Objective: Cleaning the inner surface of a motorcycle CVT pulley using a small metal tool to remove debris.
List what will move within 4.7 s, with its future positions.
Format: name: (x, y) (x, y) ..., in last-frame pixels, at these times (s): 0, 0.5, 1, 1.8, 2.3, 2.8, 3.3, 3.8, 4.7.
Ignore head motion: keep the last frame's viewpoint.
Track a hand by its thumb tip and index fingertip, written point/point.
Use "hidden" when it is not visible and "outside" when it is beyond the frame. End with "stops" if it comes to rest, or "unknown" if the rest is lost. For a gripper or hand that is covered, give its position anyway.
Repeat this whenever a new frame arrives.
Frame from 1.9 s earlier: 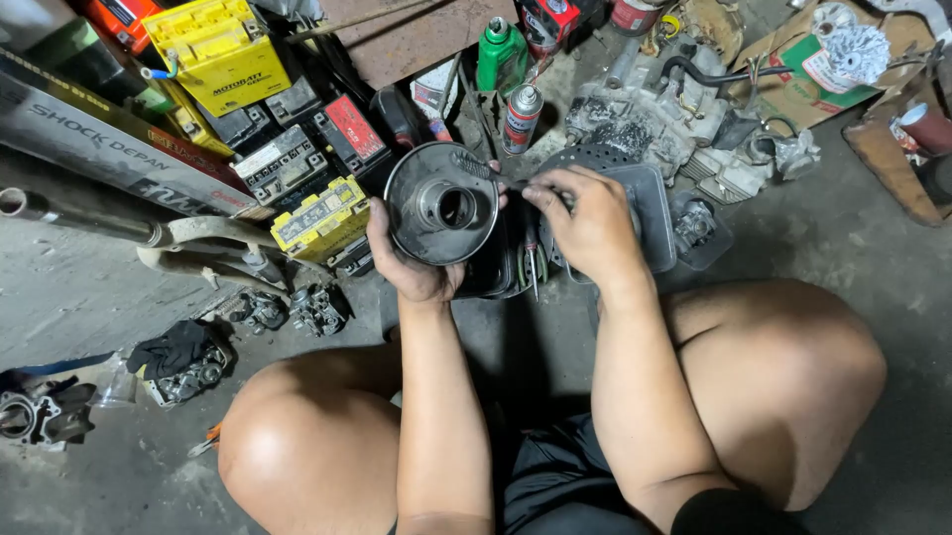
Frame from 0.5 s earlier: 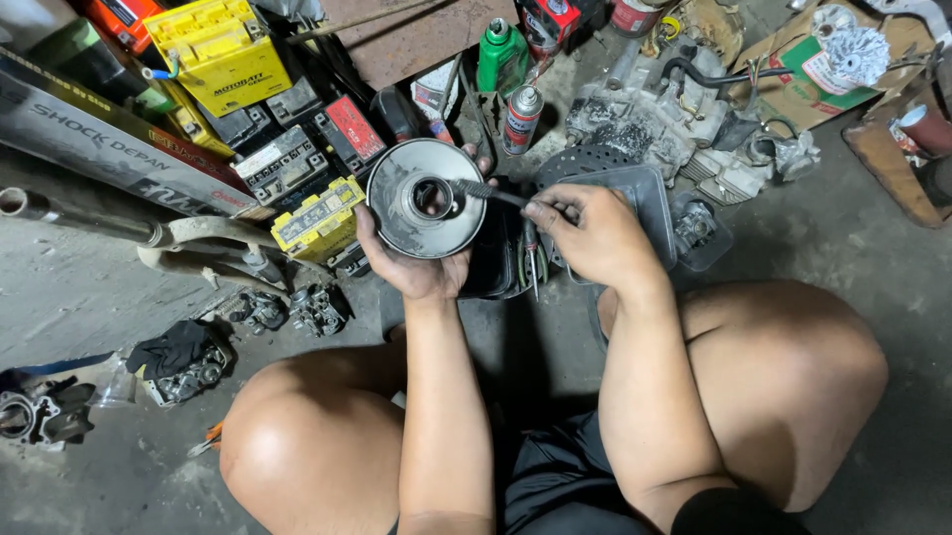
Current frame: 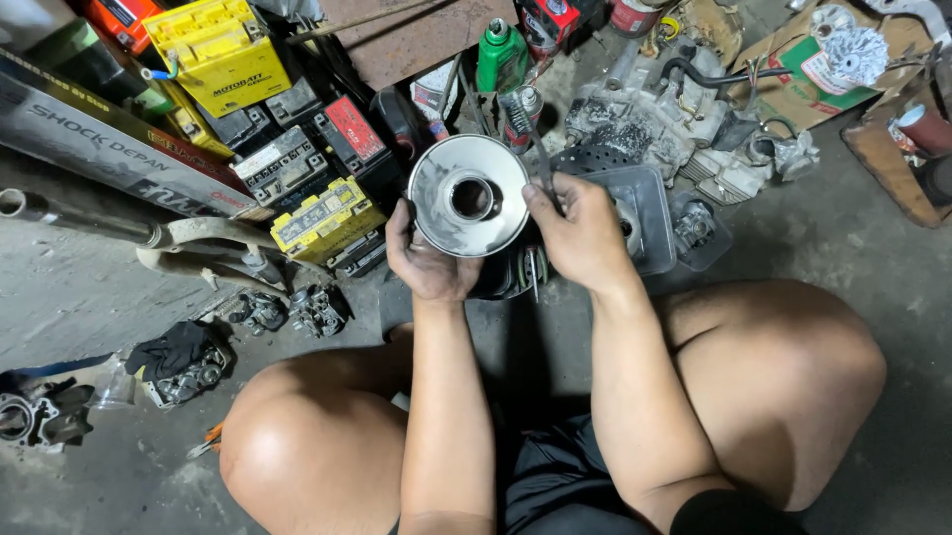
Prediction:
round metal CVT pulley half: (470, 196) (500, 229) (503, 245) (441, 188) (425, 186) (428, 183) (427, 188) (430, 188) (450, 191)
small dark cleaning brush: (541, 158) (536, 176) (523, 190) (510, 253) (506, 254) (487, 235) (508, 201) (484, 238) (488, 242)
left hand: (395, 208)/(427, 174) (430, 166)/(486, 199) (462, 198)/(503, 218) (373, 186)/(425, 160) (352, 191)/(406, 157) (361, 212)/(396, 168) (370, 203)/(405, 163) (375, 217)/(397, 175) (382, 186)/(434, 153)
right hand: (526, 192)/(515, 196) (550, 196)/(542, 198) (541, 203)/(536, 194) (522, 256)/(527, 259) (511, 255)/(525, 256) (511, 232)/(507, 250) (525, 203)/(523, 216) (504, 234)/(504, 256) (511, 236)/(509, 252)

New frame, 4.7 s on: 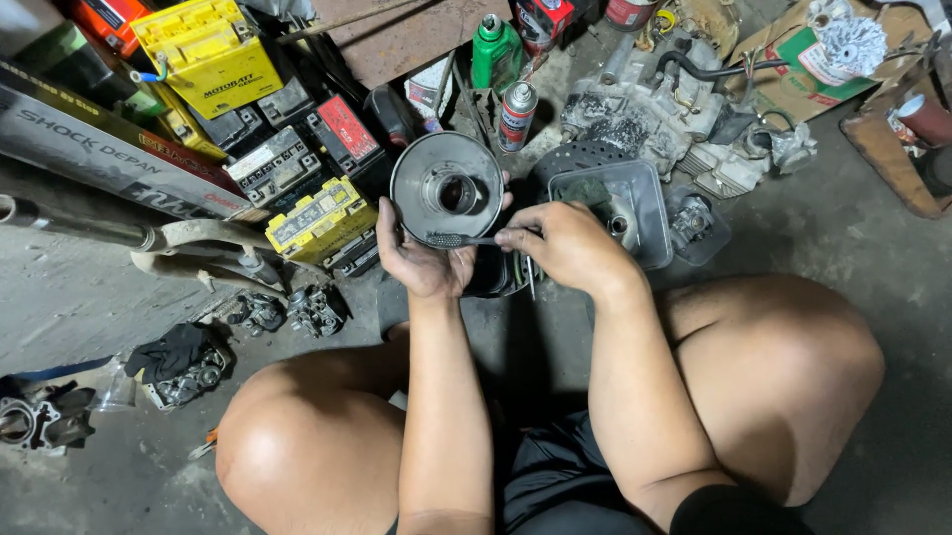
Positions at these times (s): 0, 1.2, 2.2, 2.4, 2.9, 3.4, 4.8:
round metal CVT pulley half: (446, 190) (462, 202) (467, 203) (478, 212) (479, 218) (473, 214) (404, 186)
small dark cleaning brush: (486, 241) (523, 177) (522, 177) (510, 196) (524, 206) (532, 188) (515, 191)
left hand: (378, 186)/(429, 152) (399, 186)/(451, 161) (401, 187)/(456, 164) (413, 190)/(471, 174) (419, 196)/(471, 182) (417, 185)/(474, 177) (348, 204)/(371, 161)
right hand: (510, 235)/(508, 250) (543, 179)/(548, 185) (538, 181)/(544, 186) (529, 198)/(541, 190) (547, 208)/(565, 206) (547, 192)/(566, 189) (543, 203)/(531, 222)

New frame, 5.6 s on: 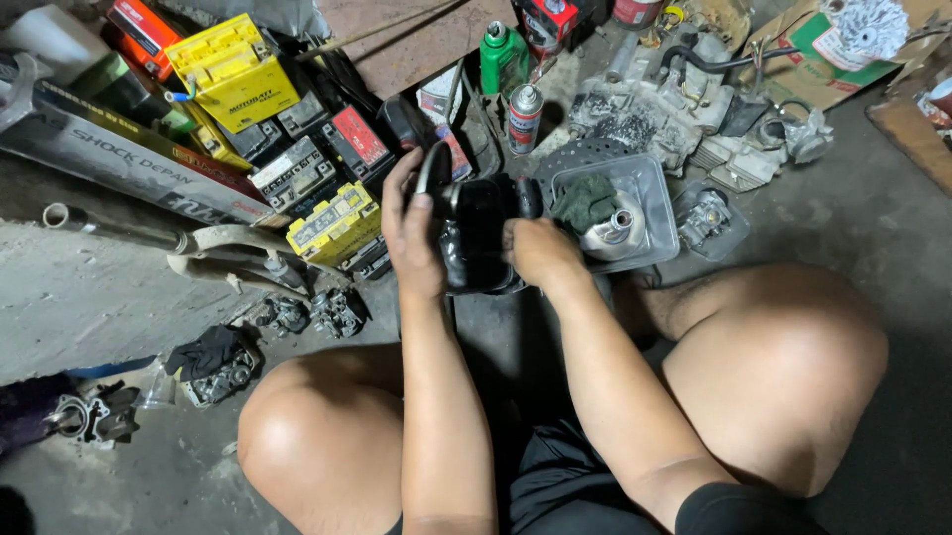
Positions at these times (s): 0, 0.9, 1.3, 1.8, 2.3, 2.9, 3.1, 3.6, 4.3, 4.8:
round metal CVT pulley half: (434, 186) (420, 198) (397, 188) (412, 184) (429, 184) (448, 191) (467, 195) (475, 200) (495, 224) (506, 228)
small dark cleaning brush: (504, 250) (484, 186) (467, 228) (499, 191) (478, 235) (523, 186) (519, 166) (527, 172) (516, 201) (528, 205)
left hand: (427, 195)/(417, 149) (343, 205)/(394, 166) (329, 196)/(378, 151) (347, 204)/(378, 159) (364, 184)/(391, 136) (374, 170)/(423, 136) (397, 168)/(454, 142) (398, 176)/(466, 147) (407, 179)/(504, 165) (419, 178)/(527, 172)
right hand: (514, 256)/(508, 247) (499, 192)/(498, 191) (487, 229)/(478, 235) (517, 194)/(514, 192) (501, 238)/(493, 248) (538, 193)/(542, 194) (536, 172)/(536, 175) (544, 179)/(552, 178) (540, 206)/(556, 200) (553, 211)/(573, 202)

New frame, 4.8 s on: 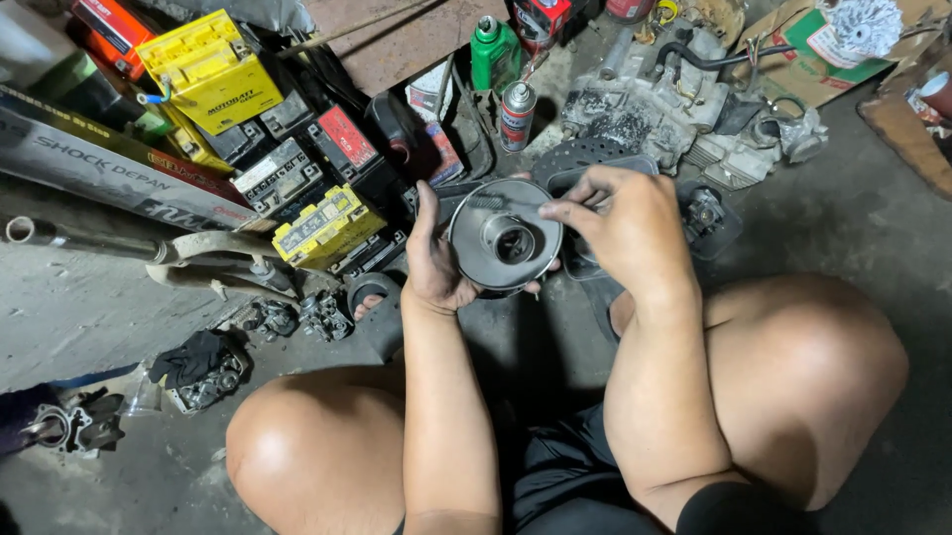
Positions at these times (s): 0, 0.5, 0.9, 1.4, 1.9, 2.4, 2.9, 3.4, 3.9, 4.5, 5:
round metal CVT pulley half: (506, 233) (493, 213) (523, 226) (498, 205) (487, 188) (438, 190) (447, 195) (418, 201) (399, 196) (410, 194) (420, 194)
small dark cleaning brush: (528, 210) (566, 206) (563, 212) (575, 219) (546, 225) (523, 236) (501, 253) (492, 259) (502, 188) (477, 236) (512, 204)
left hand: (416, 182)/(527, 176) (395, 182)/(498, 150) (433, 185)/(539, 165) (399, 189)/(486, 146) (402, 182)/(464, 127) (393, 202)/(413, 140) (429, 229)/(434, 158) (364, 215)/(397, 157) (328, 215)/(370, 163) (350, 217)/(376, 165) (357, 218)/(381, 171)
right hand: (554, 215)/(574, 206) (588, 215)/(610, 208) (581, 223)/(604, 217) (596, 228)/(616, 226) (568, 234)/(585, 227) (547, 241)/(562, 235) (514, 258)/(518, 257) (503, 258)/(506, 256) (525, 202)/(522, 200) (502, 244)/(496, 248) (531, 211)/(527, 205)

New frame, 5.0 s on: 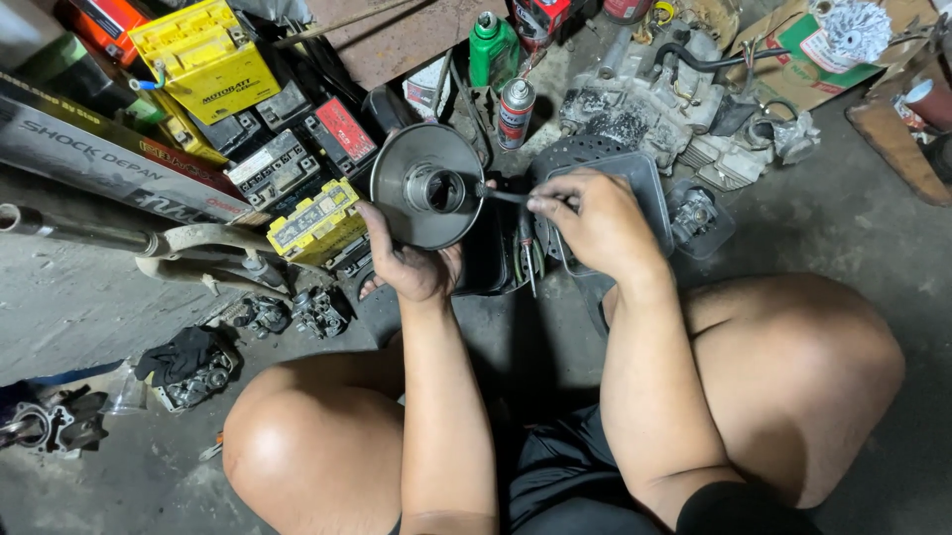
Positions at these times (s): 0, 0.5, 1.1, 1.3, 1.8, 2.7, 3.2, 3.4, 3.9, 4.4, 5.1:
round metal CVT pulley half: (427, 186) (421, 185) (441, 185) (435, 187) (432, 186) (432, 190) (474, 207) (484, 214) (482, 211) (477, 213) (489, 230)
small dark cleaning brush: (518, 198) (494, 230) (481, 238) (494, 239) (480, 239) (509, 217) (523, 190) (517, 197) (525, 183) (517, 192) (539, 207)
left hand: (362, 209)/(387, 162) (351, 206)/(378, 146) (360, 209)/(406, 146) (356, 222)/(397, 160) (356, 205)/(397, 146) (345, 219)/(398, 149) (374, 206)/(457, 156) (385, 200)/(478, 164) (380, 195)/(479, 160) (372, 204)/(472, 158) (380, 197)/(491, 186)
right hand: (537, 205)/(532, 199) (516, 234)/(510, 238) (505, 242)/(499, 240) (520, 243)/(514, 246) (506, 240)/(499, 244) (536, 223)/(533, 221) (547, 200)/(548, 192) (543, 204)/(547, 195) (548, 193)/(556, 189) (545, 203)/(553, 200) (555, 211)/(566, 204)

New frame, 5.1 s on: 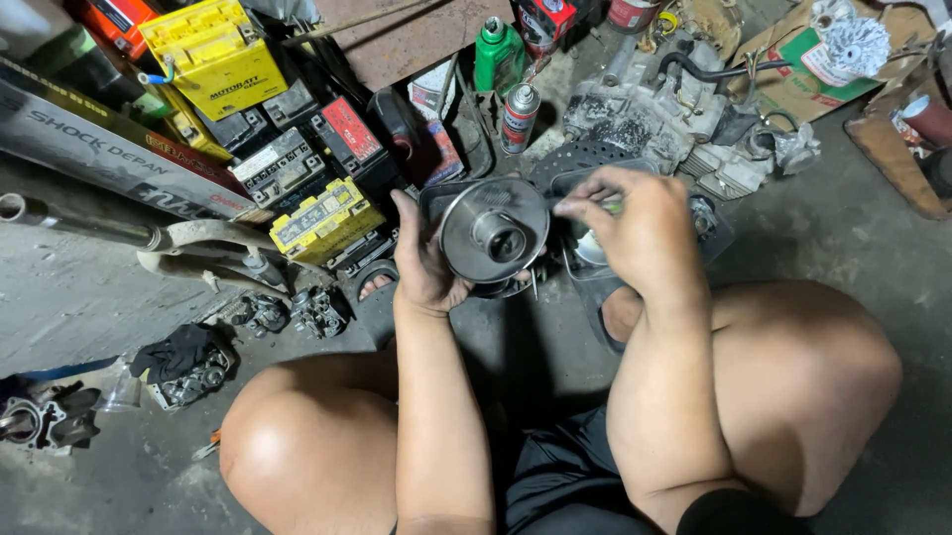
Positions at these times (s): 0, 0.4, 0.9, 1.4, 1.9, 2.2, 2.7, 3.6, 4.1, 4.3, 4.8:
round metal CVT pulley half: (494, 229) (454, 206) (469, 218) (471, 218) (431, 195) (436, 195) (450, 203) (406, 188) (407, 188) (424, 189) (426, 187)
small dark cleaning brush: (544, 207) (539, 202) (530, 207) (547, 205) (523, 228) (520, 224) (526, 238) (525, 182) (500, 203) (510, 193) (471, 243)
left hand: (385, 193)/(497, 185) (362, 207)/(441, 168) (379, 205)/(456, 194) (398, 204)/(455, 178) (368, 200)/(405, 141) (413, 218)/(410, 145) (447, 237)/(444, 163) (330, 214)/(378, 135) (340, 206)/(362, 141) (348, 207)/(377, 138) (356, 216)/(375, 143)
right hand: (560, 211)/(571, 205) (565, 214)/(578, 212) (555, 215)/(562, 210) (572, 215)/(582, 206) (550, 236)/(556, 227) (546, 232)/(553, 220) (543, 244)/(548, 241) (539, 191)/(553, 194) (522, 209)/(524, 210) (529, 197)/(527, 197) (499, 244)/(491, 260)

